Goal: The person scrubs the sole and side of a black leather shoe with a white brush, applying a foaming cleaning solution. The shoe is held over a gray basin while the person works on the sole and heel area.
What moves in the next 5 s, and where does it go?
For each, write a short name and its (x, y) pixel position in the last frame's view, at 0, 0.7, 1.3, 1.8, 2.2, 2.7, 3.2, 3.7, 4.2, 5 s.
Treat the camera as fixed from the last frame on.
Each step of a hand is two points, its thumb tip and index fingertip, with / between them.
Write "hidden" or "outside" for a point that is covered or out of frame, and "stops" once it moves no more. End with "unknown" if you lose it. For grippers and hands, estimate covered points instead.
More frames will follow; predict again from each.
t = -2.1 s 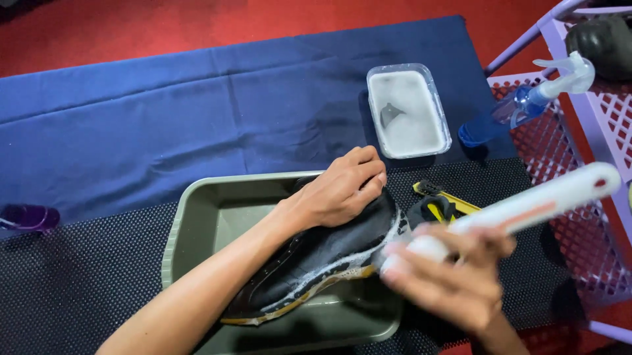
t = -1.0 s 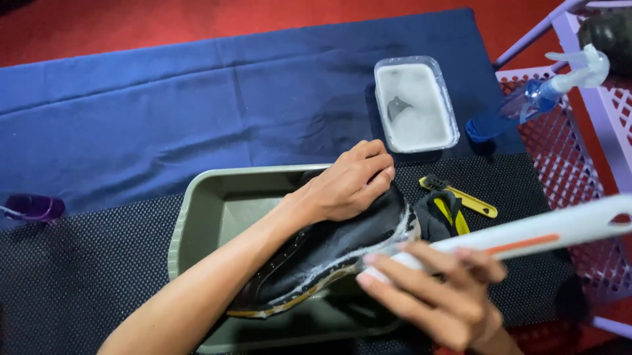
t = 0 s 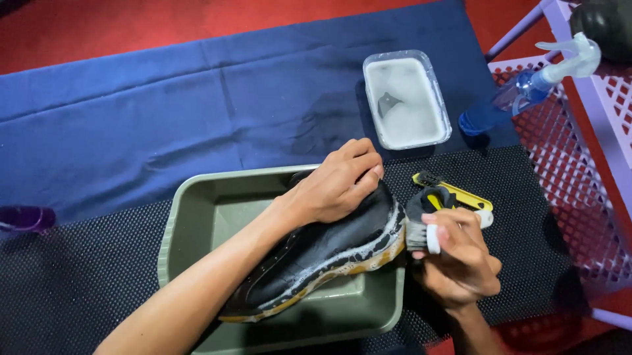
white long-handled brush: (452, 229) (438, 221) (442, 199) (437, 191) (447, 196) (452, 233) (452, 237) (444, 221) (453, 211) (502, 214)
right hand: (423, 230)/(438, 226) (415, 227)/(431, 211) (421, 214)/(418, 192) (410, 211)/(412, 187) (418, 227)/(420, 205) (417, 243)/(433, 239) (414, 244)/(434, 244) (421, 238)/(437, 221) (421, 220)/(428, 202) (425, 254)/(406, 238)

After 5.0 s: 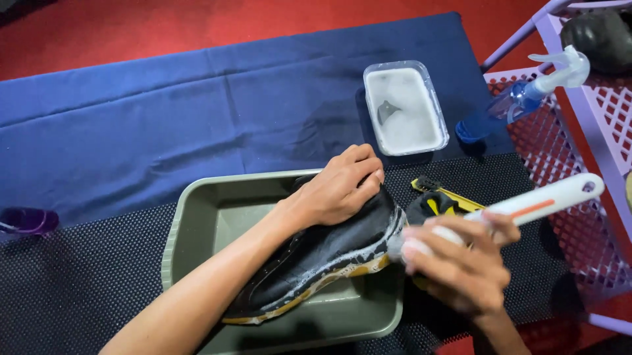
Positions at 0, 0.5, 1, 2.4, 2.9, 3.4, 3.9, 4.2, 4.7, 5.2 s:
white long-handled brush: (499, 217) (493, 268) (473, 265) (400, 265) (421, 267) (431, 271) (439, 282) (447, 275) (457, 270) (470, 266)
right hand: (426, 256)/(407, 241) (408, 298)/(373, 286) (382, 302)/(352, 288) (300, 321)/(276, 325) (322, 310)/(296, 313) (338, 310)/(312, 306) (358, 307)/(324, 298) (358, 296)/(329, 292) (376, 302)/(346, 282) (372, 294)/(360, 278)

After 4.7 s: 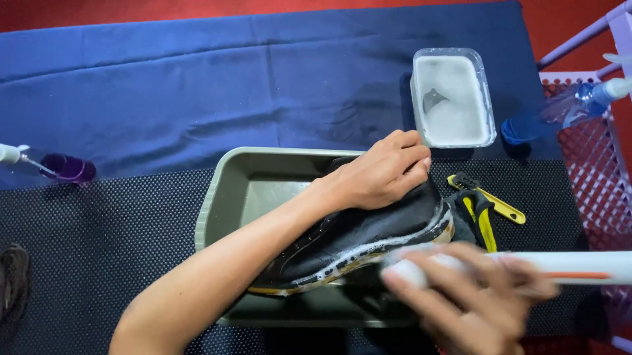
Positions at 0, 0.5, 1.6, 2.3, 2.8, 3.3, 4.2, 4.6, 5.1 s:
white long-handled brush: (518, 268) (530, 266) (567, 233) (552, 231) (503, 216) (475, 217) (478, 231) (481, 228) (505, 206)
right hand: (424, 290)/(389, 267) (414, 281)/(402, 265) (443, 262)/(427, 253) (423, 272)/(423, 258) (475, 249)/(482, 230) (468, 229)/(473, 210) (456, 253)/(475, 235) (467, 237)/(478, 216) (469, 209)/(468, 193)

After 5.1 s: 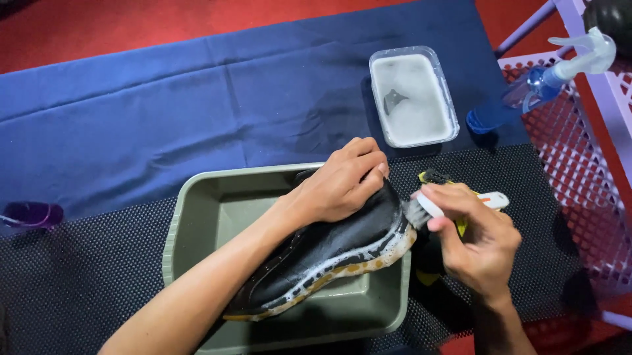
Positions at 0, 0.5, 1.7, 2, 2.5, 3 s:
white long-handled brush: (460, 204) (473, 193) (493, 180) stops
dark gray and yellow cloth: (432, 243) (432, 243) (432, 243) (446, 235) (450, 253) hidden
right hand: (430, 210)/(428, 193) (420, 223)/(419, 206) (459, 224)/(482, 199) (438, 227)/(462, 230) (464, 222)/(470, 206) (429, 227)/(437, 201)

